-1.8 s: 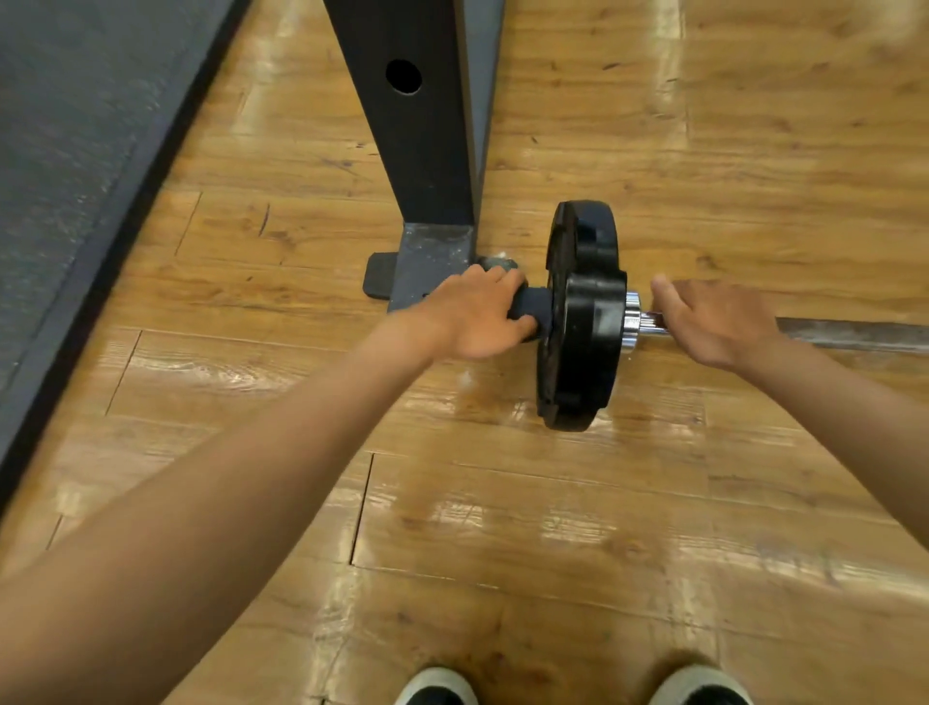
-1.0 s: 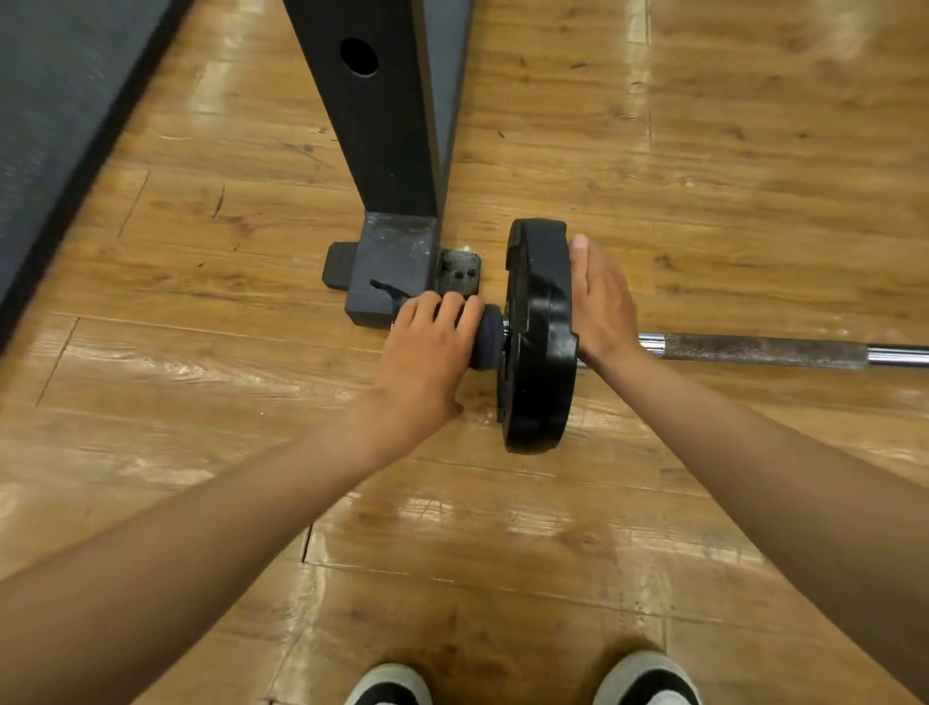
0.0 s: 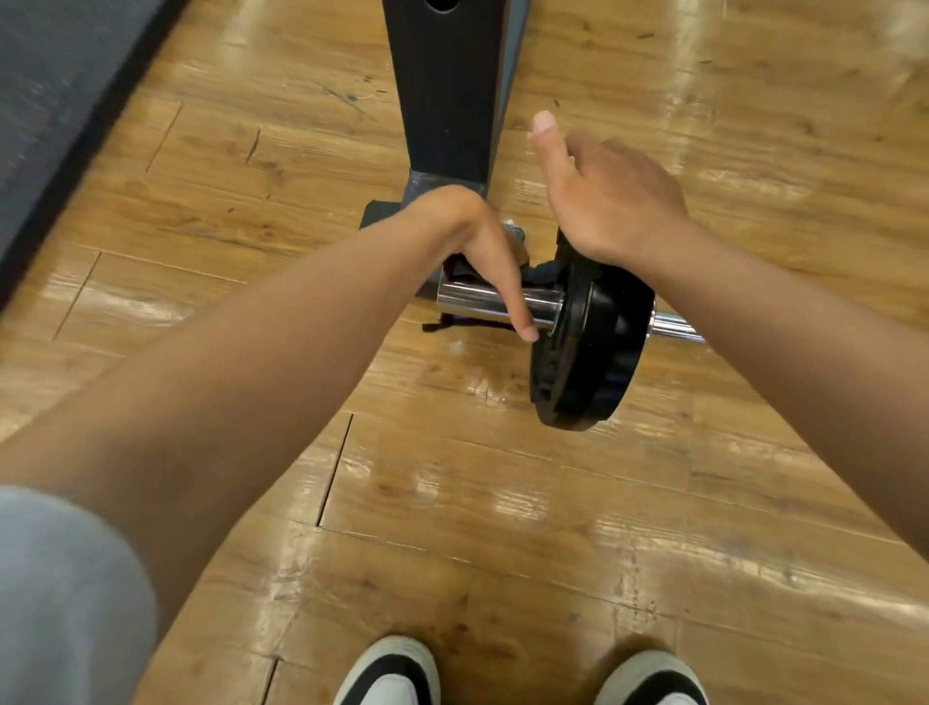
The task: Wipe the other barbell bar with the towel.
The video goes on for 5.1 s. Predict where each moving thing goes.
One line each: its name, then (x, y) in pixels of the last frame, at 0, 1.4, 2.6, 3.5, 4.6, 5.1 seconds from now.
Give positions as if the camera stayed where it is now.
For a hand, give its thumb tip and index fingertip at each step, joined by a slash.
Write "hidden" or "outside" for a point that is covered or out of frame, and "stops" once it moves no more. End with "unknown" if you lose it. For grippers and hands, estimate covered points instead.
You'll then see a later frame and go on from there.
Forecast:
grey and purple towel: (501, 276) (519, 298) (442, 287) (506, 240) (486, 295) (541, 293)
left hand: (529, 337)/(508, 269) (536, 367)/(519, 305) (499, 335)/(445, 300) (537, 234)/(508, 262) (530, 350)/(513, 323) (528, 363)/(523, 298)
right hand: (543, 110)/(558, 166) (552, 144)/(578, 170) (543, 131)/(571, 162) (571, 101)/(573, 158) (547, 140)/(575, 173) (557, 133)/(582, 162)

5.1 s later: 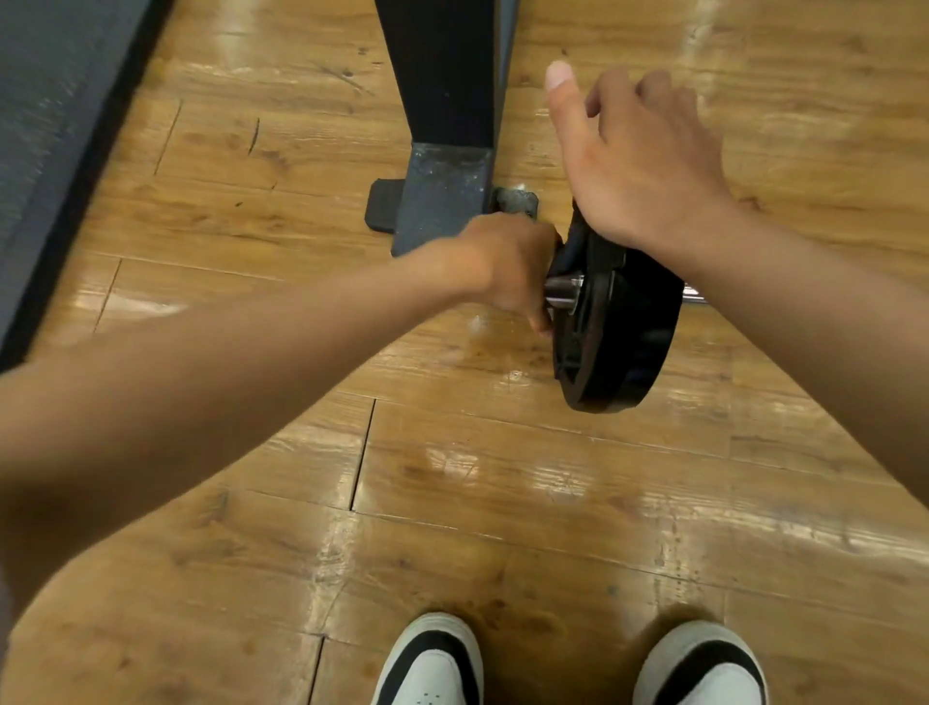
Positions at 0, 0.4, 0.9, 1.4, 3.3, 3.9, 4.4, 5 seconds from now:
grey and purple towel: (559, 259) (539, 252) (501, 282) (532, 273) hidden hidden (455, 223) (505, 229)
left hand: (550, 335)/(540, 266) (545, 335)/(511, 281) (568, 328)/(528, 275) (536, 234)/(525, 258) unknown
right hand: (563, 75)/(594, 107) (549, 70)/(587, 95) (561, 78)/(595, 103) (553, 71)/(584, 108) (526, 134)/(575, 61) (532, 126)/(577, 50) (565, 112)/(599, 38) (592, 58)/(555, 69)

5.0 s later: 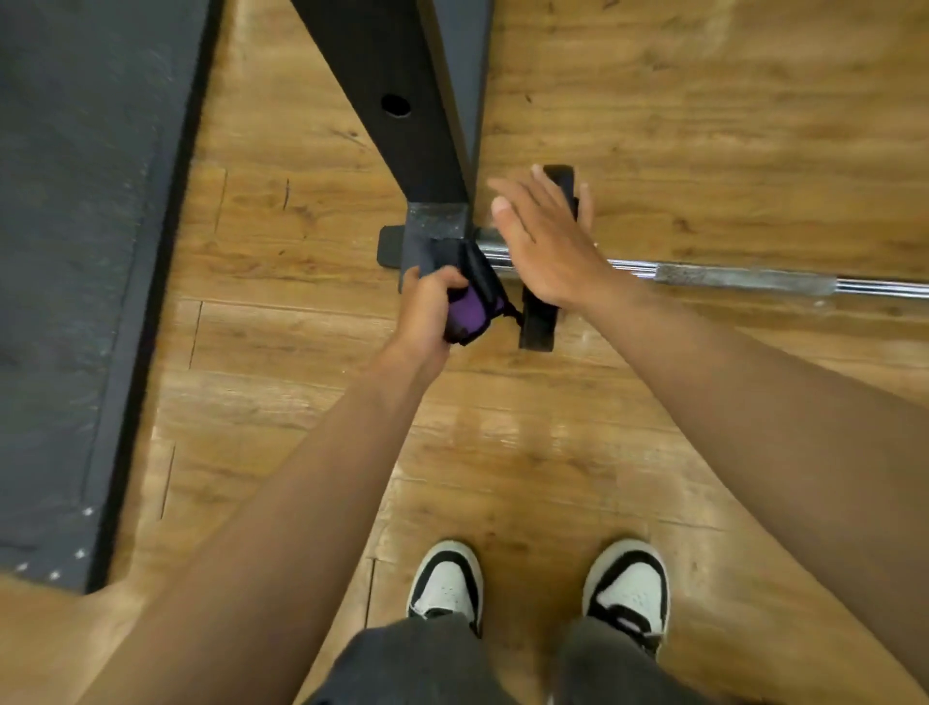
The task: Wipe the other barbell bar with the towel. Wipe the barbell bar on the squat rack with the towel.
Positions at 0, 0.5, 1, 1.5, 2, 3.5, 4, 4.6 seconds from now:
grey and purple towel: (467, 294) (663, 251) hidden hidden hidden hidden hidden hidden
left hand: (471, 285)/(454, 273) (664, 225)/(652, 211) unknown
right hand: (505, 202)/(490, 191) (731, 179)/(704, 209) unknown

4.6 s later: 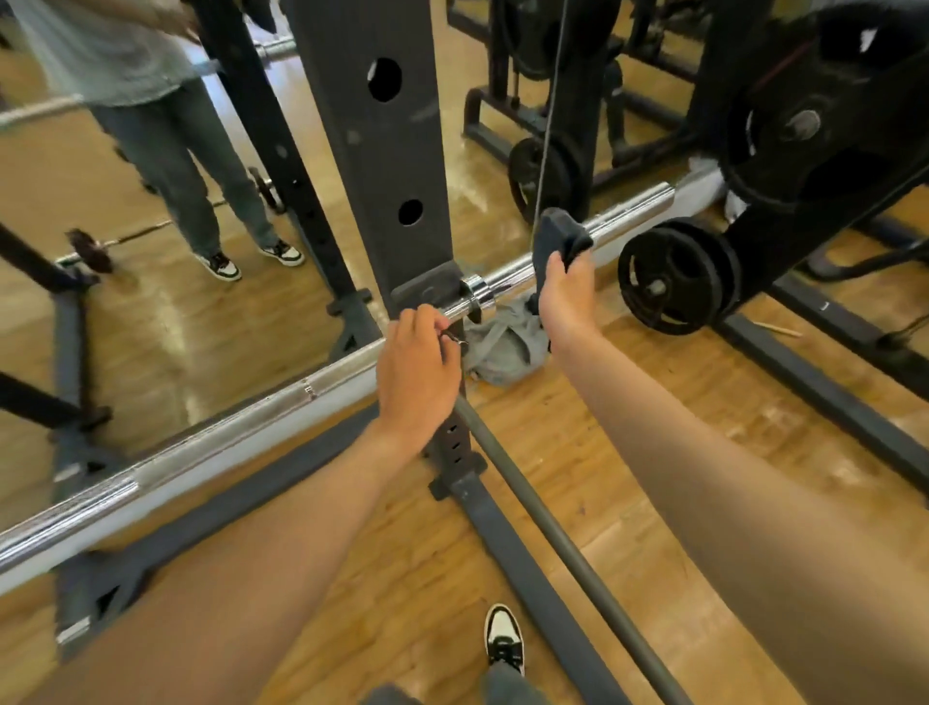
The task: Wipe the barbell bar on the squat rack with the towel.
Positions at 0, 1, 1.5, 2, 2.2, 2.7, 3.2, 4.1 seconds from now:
grey and purple towel: (557, 247) (570, 231) (570, 235) (554, 239) (581, 227) (604, 210) (599, 224) (605, 210)
left hand: (444, 336)/(447, 328) (517, 232)/(504, 239) (529, 233)/(507, 241) (526, 236)/(503, 245) (529, 235)/(506, 245) (536, 234)/(505, 245) (536, 238)/(504, 247) (549, 242)/(510, 243)
right hand: (557, 257)/(570, 240) (516, 237)/(503, 238) (569, 207)/(558, 204) (557, 210)/(548, 207) (585, 200)/(575, 195) (609, 179)/(602, 182) (600, 195)/(586, 196) (608, 169)/(605, 168)

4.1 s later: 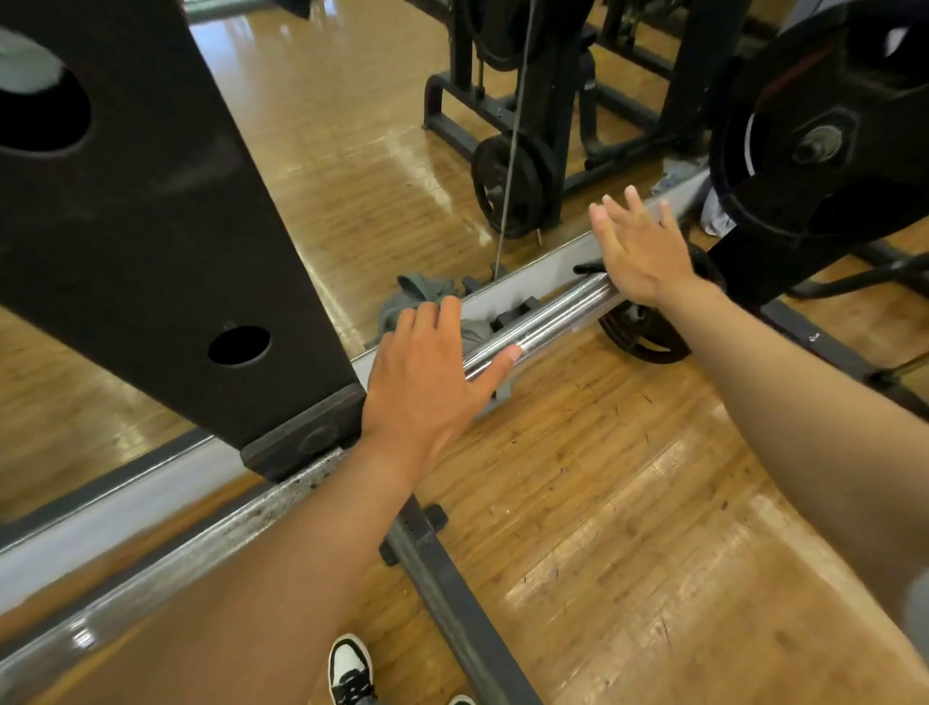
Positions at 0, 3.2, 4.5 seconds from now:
grey and purple towel: (595, 269) (656, 272) (550, 301)
left hand: (515, 343)/(457, 330) (514, 332)/(463, 330) (501, 329)/(458, 331)
right hand: (602, 215)/(595, 207) (707, 256)/(629, 247) (495, 302)/(507, 341)

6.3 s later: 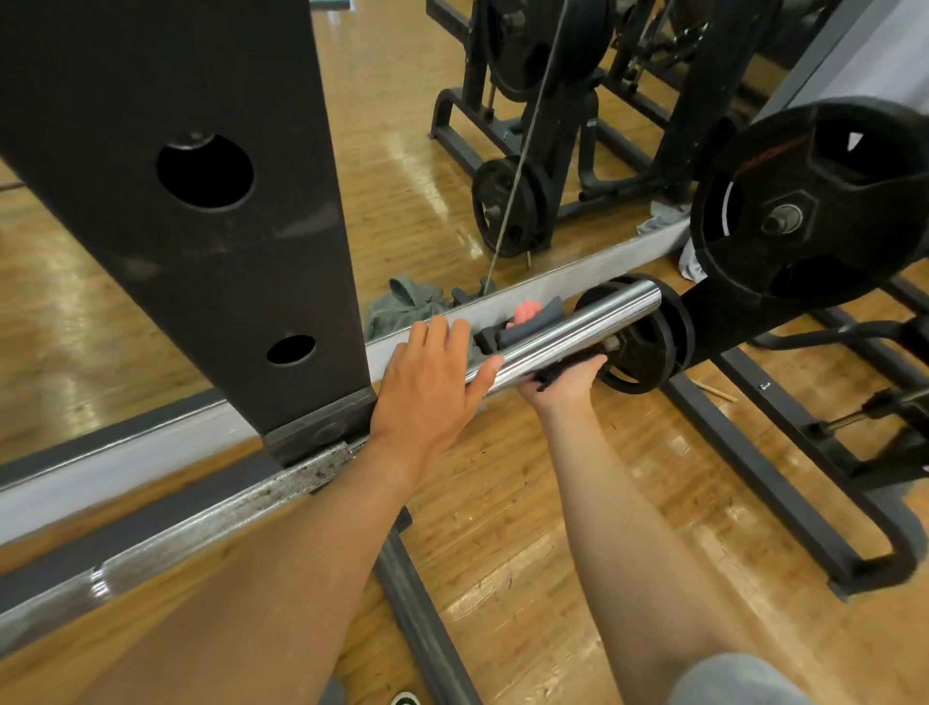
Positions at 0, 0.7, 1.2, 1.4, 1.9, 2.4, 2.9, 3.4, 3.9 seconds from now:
grey and purple towel: (549, 346) (546, 357) (550, 341) (577, 366) (570, 328) (519, 347) (517, 364) (484, 372) (478, 382)
left hand: (489, 350)/(456, 345) (490, 351)/(452, 346) (491, 352)/(453, 346) (490, 350)/(454, 345) (487, 348)/(453, 346) (491, 347)/(457, 339) (375, 503)/(379, 481) (208, 418)/(196, 426) (240, 415)/(226, 437)
right hand: (595, 342)/(527, 312) (603, 358)/(531, 323) (558, 333)/(568, 352) (561, 283)/(567, 281) (490, 312)/(514, 357) (488, 342)/(475, 334) (441, 352)/(453, 388) (443, 353)/(459, 372) (401, 380)/(428, 406)

